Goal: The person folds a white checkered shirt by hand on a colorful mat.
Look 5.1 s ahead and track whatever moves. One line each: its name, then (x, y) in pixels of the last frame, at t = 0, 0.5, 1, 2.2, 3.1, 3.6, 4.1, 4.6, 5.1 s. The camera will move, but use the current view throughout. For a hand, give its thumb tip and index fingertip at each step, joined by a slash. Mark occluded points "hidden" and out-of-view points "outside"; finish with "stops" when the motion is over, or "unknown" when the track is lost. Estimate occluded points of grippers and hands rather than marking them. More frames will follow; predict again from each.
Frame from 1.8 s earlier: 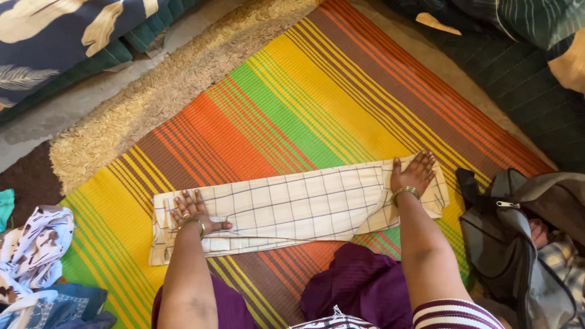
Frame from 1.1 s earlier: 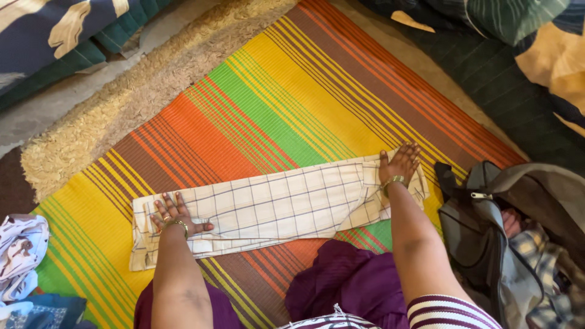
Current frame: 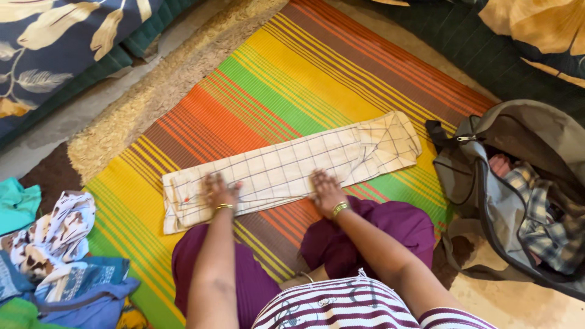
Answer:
white checkered shirt: (292, 169) (298, 170) (294, 177) (300, 177) (304, 177) (305, 175) (308, 172) (327, 170) (326, 173)
left hand: (240, 182)/(217, 172) (321, 222)/(309, 193) (273, 213)/(248, 196) (190, 209)/(185, 213) (190, 221)/(164, 226) (189, 206)/(168, 214) (195, 194)/(187, 191) (297, 194)/(284, 175) (230, 190)/(209, 182)
right hand: (309, 196)/(314, 173) (310, 210)/(311, 187) (309, 214)/(316, 189) (313, 206)/(312, 200) (323, 197)/(331, 178) (320, 198)/(330, 179) (321, 195)/(331, 176) (337, 178)/(321, 176) (301, 176)/(295, 180)

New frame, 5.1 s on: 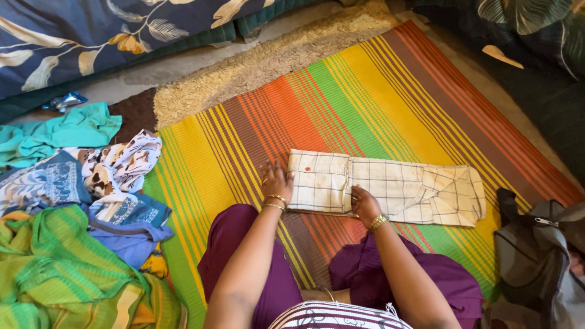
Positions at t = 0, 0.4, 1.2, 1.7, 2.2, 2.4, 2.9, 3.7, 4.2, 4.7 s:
white checkered shirt: (386, 189) (388, 189) (386, 187) (386, 184) (389, 189) (388, 190) (388, 187) (381, 172) (386, 174) (365, 173)
left hand: (293, 172)/(275, 160) (311, 181)/(301, 165) (311, 183)/(302, 168) (314, 180)/(302, 165) (319, 167)/(306, 154) (309, 162)/(297, 150) (291, 170)/(282, 158) (337, 199)/(329, 179) (305, 175)/(283, 169) (282, 175)/(270, 173)
right hand: (359, 184)/(349, 187) (340, 185)/(347, 190) (308, 174)/(320, 156) (332, 175)/(348, 162) (334, 180)/(351, 167) (334, 181)/(352, 168) (342, 192)/(359, 176) (360, 198)/(375, 184) (395, 194)/(415, 193) (399, 191)/(420, 192)

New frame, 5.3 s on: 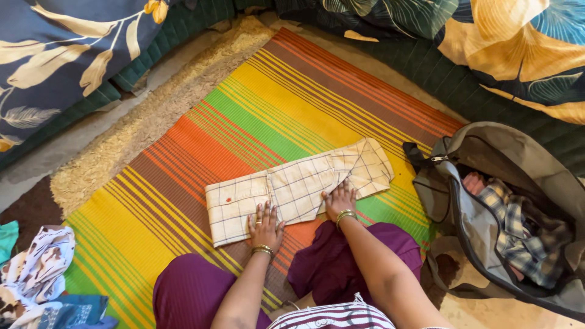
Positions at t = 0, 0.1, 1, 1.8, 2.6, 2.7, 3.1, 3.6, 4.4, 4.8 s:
white checkered shirt: (300, 189) (299, 190) (294, 194) (294, 192) (295, 193) (295, 193) (292, 193) (289, 203) stops
left hand: (283, 222)/(274, 206) (283, 223)/(274, 207) (326, 216)/(322, 197) (326, 216)/(322, 199) (326, 217)/(323, 200) (326, 217)/(323, 200) (325, 216)/(322, 198) (348, 178)/(348, 178) (370, 169)/(368, 173) (369, 171)/(366, 174)
right hand: (326, 194)/(337, 184) (335, 186)/(351, 176) (366, 172)/(383, 164) (376, 162)/(379, 164) (381, 161)/(383, 161) (385, 161)/(386, 162) (376, 162)/(381, 166) (373, 167)/(374, 169) (376, 173)/(375, 175) (377, 175)/(379, 176)

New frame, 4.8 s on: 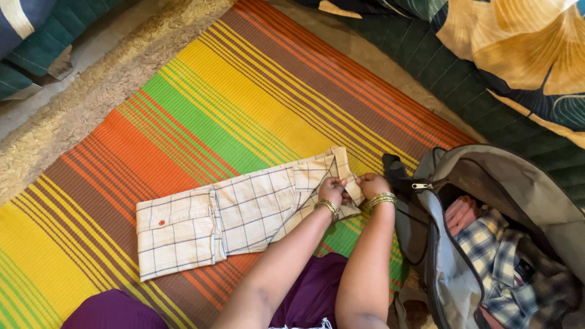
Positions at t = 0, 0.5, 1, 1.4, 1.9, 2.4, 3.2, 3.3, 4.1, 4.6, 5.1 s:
left hand: (346, 179)/(343, 181) (359, 198)/(352, 199) (355, 201)/(348, 198) (357, 206)/(348, 205) (349, 174)/(346, 178) (356, 184)/(354, 163) (355, 192)/(349, 159) (356, 189)/(350, 157) (361, 188)/(359, 162) (368, 220)/(371, 197) (372, 213)/(374, 188)
right hand: (356, 181)/(359, 181) (358, 179)/(358, 180) (359, 179)/(361, 181) (357, 179)/(357, 181) (358, 179)/(361, 180) (362, 180)/(362, 181) (357, 198)/(357, 189) (353, 190)/(356, 188) (363, 168)/(369, 174) (373, 163)/(377, 168) (376, 161)/(379, 166)

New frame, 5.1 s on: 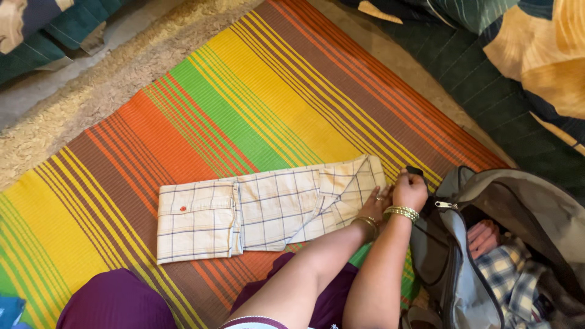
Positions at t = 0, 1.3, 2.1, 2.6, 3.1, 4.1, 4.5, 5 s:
white checkered shirt: (272, 208) (292, 199) (295, 211) (289, 202) (288, 204) (284, 204) (283, 207) (287, 208)
left hand: (393, 221)/(398, 196) (191, 207)/(195, 207) (211, 224)/(202, 200) (209, 219)/(197, 199) (212, 220)/(200, 201) (229, 222)/(222, 199) (245, 239)/(242, 214) (244, 237)/(242, 215)
right hand: (404, 169)/(406, 174) (285, 225)/(291, 205) (205, 221)/(213, 194) (247, 194)/(264, 171) (309, 173)/(330, 159) (232, 226)/(243, 199) (271, 215)/(291, 192) (324, 206)/(349, 197)

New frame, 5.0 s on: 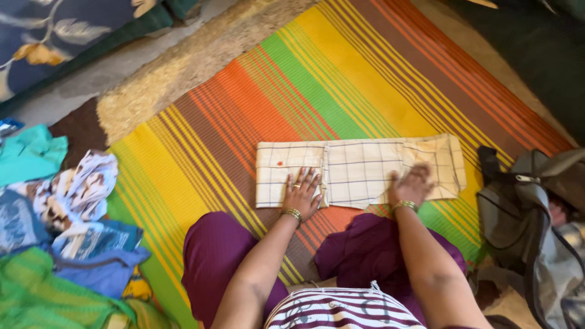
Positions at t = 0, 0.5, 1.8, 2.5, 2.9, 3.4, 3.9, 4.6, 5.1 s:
white checkered shirt: (360, 172) (362, 177) (340, 177) (325, 178) (320, 177) (332, 181) (336, 180) (334, 181) (338, 177)
left hand: (321, 194)/(319, 174) (330, 176)/(308, 157) (210, 163)/(208, 157) (201, 172)/(187, 157) (196, 174)/(184, 159) (289, 166)/(289, 157) (342, 177)/(334, 158) (252, 176)/(250, 158) (204, 181)/(185, 184)
right hand: (395, 173)/(417, 167) (369, 185)/(392, 170) (251, 171)/(261, 151) (323, 161)/(337, 144) (378, 160)/(396, 148) (371, 163)/(388, 150) stops

